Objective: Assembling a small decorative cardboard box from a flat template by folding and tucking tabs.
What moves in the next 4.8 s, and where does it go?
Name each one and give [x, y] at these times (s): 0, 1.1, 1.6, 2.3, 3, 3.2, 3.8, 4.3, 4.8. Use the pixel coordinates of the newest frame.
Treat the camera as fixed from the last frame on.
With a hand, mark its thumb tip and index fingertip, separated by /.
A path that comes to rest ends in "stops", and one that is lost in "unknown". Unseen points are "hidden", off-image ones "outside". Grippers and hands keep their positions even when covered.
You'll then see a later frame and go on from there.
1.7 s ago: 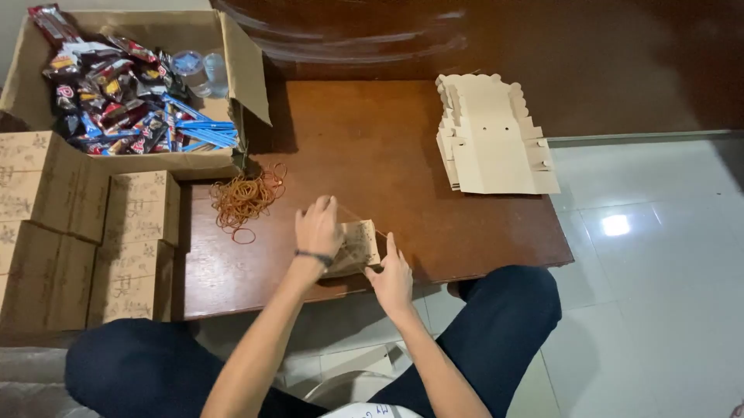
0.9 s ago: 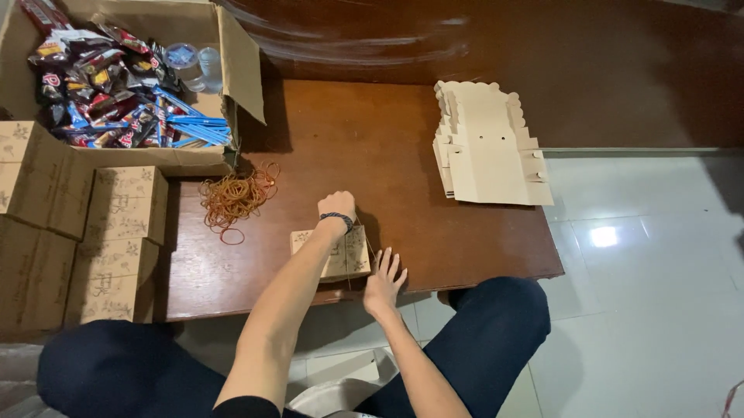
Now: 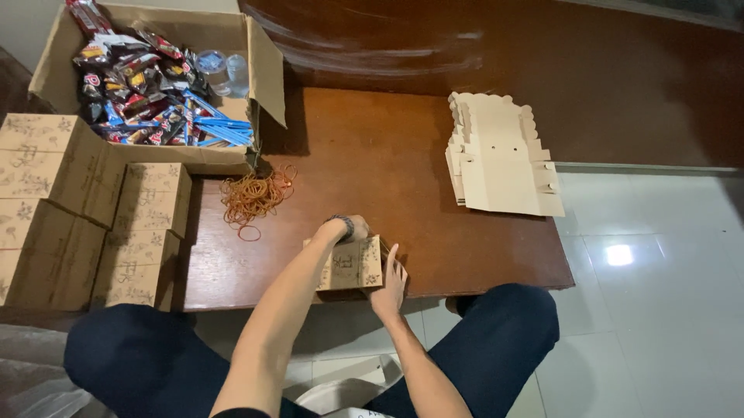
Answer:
floral printed kraft box: [346, 264] [332, 269] [340, 256] [342, 252] [339, 257] stops
orange rubber band: [358, 260] [331, 268] [340, 250] [341, 244] [339, 249] stops
left hand: [363, 236]/[367, 236] [317, 231]/[321, 237] [317, 241]/[324, 249] [331, 254]/[313, 234] [330, 256]/[316, 245] [329, 257]/[315, 247] [326, 259]/[313, 254] [331, 255]/[317, 235] [331, 239]/[316, 248]
right hand: [383, 292]/[397, 241] [353, 285]/[357, 250] [363, 251]/[354, 247] [365, 255]/[362, 240] [363, 258]/[362, 243] [360, 259]/[361, 249] [361, 259]/[365, 243] [356, 256]/[356, 241] [355, 261]/[361, 247]

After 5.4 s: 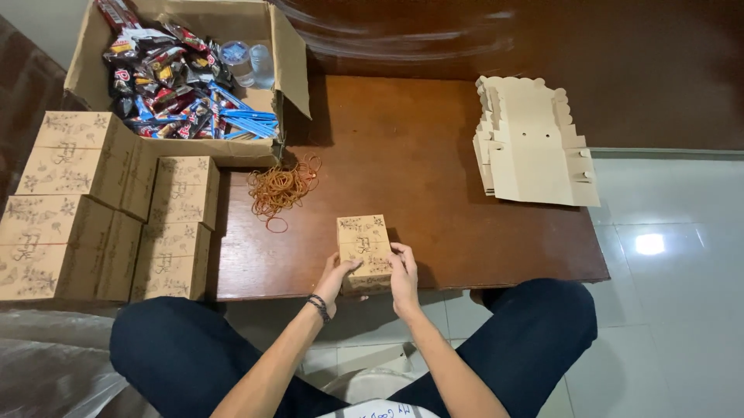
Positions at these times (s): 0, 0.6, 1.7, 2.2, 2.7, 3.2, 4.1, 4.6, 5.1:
floral printed kraft box: [365, 252] [351, 249] [301, 218] [174, 189] [170, 185] [165, 176] stops
orange rubber band: [364, 245] [352, 243] [301, 214] [167, 179] [164, 176] [162, 165] [159, 167] [160, 169] [162, 175]
left hand: [373, 255]/[348, 251] [351, 251]/[323, 276] [287, 231]/[300, 234] [168, 193]/[176, 212] [169, 191]/[166, 217] [150, 174]/[158, 206] [162, 193]/[141, 222] [172, 197]/[143, 217] [196, 204]/[150, 217]
right hand: [385, 253]/[385, 244] [370, 257]/[378, 244] [389, 257]/[384, 253] [381, 261]/[378, 258] [375, 264]/[376, 260] [373, 268]/[377, 262] stops

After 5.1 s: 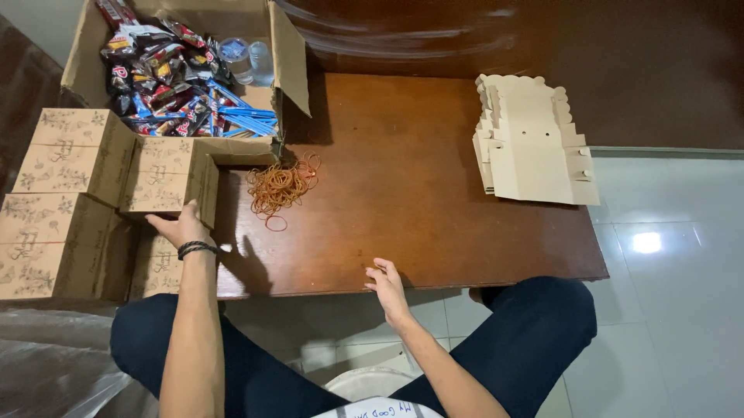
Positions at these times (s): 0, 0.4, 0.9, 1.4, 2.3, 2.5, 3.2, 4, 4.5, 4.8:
scalloped cardboard box template: [534, 137] [534, 137] [534, 137] [535, 130] [411, 189] [368, 192] [363, 199] stops
left hand: [194, 202]/[148, 215] [285, 237]/[262, 214] [318, 258]/[307, 243] [318, 258]/[308, 242] [319, 260]/[308, 244] [319, 261]/[308, 244] [329, 264]/[312, 251] [323, 254]/[316, 249] [329, 261]/[321, 250] [336, 266]/[320, 246]
right hand: [369, 269]/[374, 261] [406, 235]/[411, 225] [488, 211]/[494, 202] [520, 175]/[537, 167] [363, 270]/[370, 240] [331, 301]/[337, 260] [430, 271]/[445, 252] [414, 253]/[418, 251] [405, 259]/[407, 250] [404, 266]/[408, 260]

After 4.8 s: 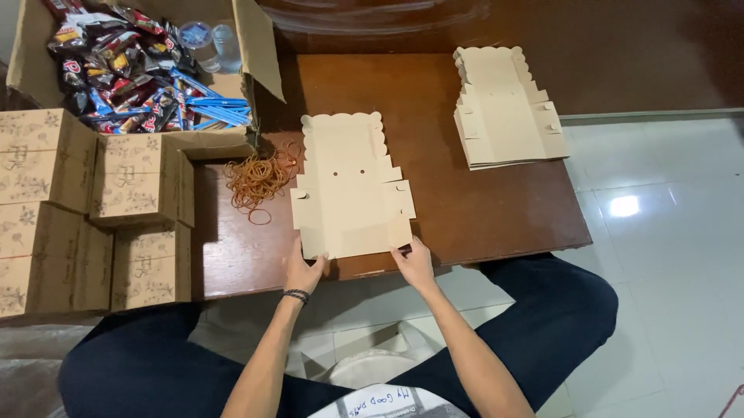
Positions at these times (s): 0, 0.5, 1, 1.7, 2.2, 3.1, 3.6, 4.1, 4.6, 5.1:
left hand: [325, 253]/[308, 235] [336, 259]/[314, 232] [336, 259]/[310, 233] [321, 248]/[327, 237] [319, 237]/[325, 232] [333, 248]/[325, 234] [327, 244]/[319, 239] [323, 248]/[282, 232] [330, 246]/[313, 225] [332, 249]/[319, 217]
right hand: [394, 248]/[397, 241] [387, 250]/[395, 237] [377, 258]/[383, 237] [379, 236]/[377, 232] [373, 224]/[374, 223] [369, 246]/[378, 220] [381, 242]/[382, 237] [380, 239]/[408, 225] [379, 243]/[400, 223] [372, 242]/[383, 221]

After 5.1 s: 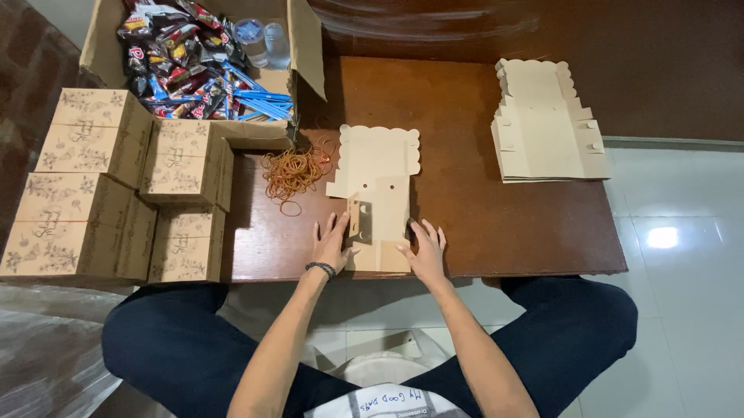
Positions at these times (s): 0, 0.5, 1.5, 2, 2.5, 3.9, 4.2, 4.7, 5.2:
scalloped cardboard box template: [379, 197] [379, 197] [378, 196] [378, 200] [379, 200] [376, 205] [371, 215] stops
left hand: [356, 247]/[347, 214] [355, 248]/[350, 203] [352, 246]/[353, 212] [357, 252]/[353, 225] [352, 252]/[353, 237] [359, 254]/[349, 232] [353, 270]/[349, 251] [350, 247]/[340, 253] [343, 245]/[318, 211]
right hand: [397, 244]/[410, 224] [392, 246]/[404, 204] [391, 247]/[399, 214] [398, 254]/[399, 234] [398, 253]/[400, 240] [395, 261]/[408, 226] [397, 277]/[399, 249] [397, 251]/[399, 251] [391, 241]/[413, 218]

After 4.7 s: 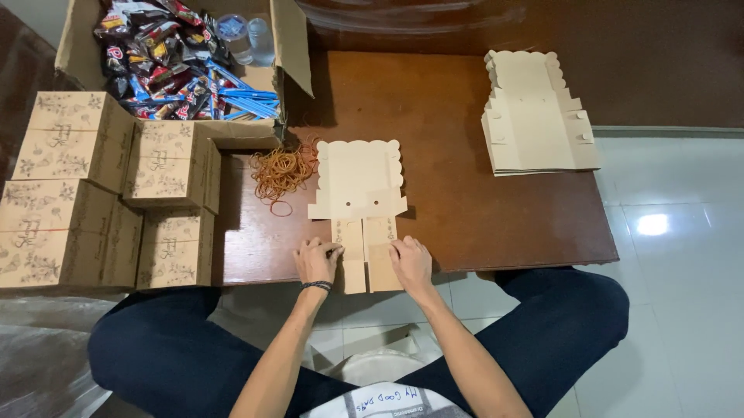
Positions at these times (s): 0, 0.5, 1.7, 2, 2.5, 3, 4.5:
left hand: [342, 246]/[333, 253] [334, 244]/[308, 211] [333, 237]/[329, 192] [333, 238]/[331, 195] [333, 238]/[334, 208] [337, 239]/[334, 221] [343, 209]/[317, 182]
right hand: [389, 248]/[392, 248] [383, 239]/[405, 215] [377, 245]/[389, 191] [379, 244]/[389, 197] [378, 244]/[391, 209] [382, 242]/[391, 219] [386, 211]/[394, 187]

